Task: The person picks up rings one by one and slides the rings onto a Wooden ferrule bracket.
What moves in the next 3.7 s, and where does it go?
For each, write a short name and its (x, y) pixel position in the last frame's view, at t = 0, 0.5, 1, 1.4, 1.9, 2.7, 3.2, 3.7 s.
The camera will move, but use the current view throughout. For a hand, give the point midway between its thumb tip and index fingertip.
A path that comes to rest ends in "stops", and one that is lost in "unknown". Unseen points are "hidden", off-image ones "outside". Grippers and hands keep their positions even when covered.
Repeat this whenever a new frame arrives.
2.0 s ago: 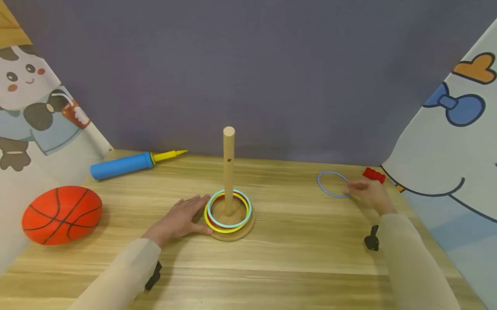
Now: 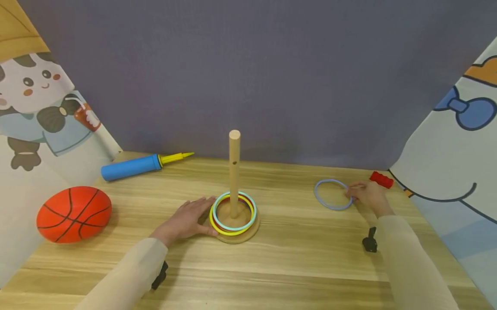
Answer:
blue plastic ring: (333, 195) (332, 198) (326, 191) (322, 178) (299, 149) (240, 135) (241, 165) (238, 195)
right hand: (351, 191) (348, 191) (343, 183) (339, 167) (317, 135) (260, 123) (257, 156) (252, 183)

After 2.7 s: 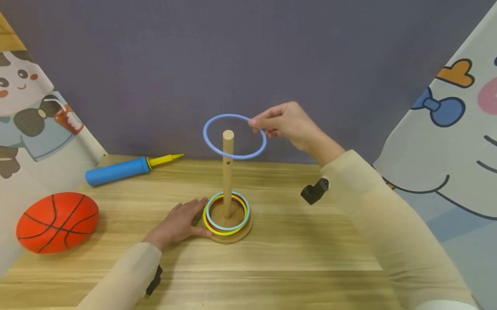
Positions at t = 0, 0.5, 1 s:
blue plastic ring: (235, 136) (235, 165) (231, 196)
right hand: (253, 123) (250, 156) (245, 183)

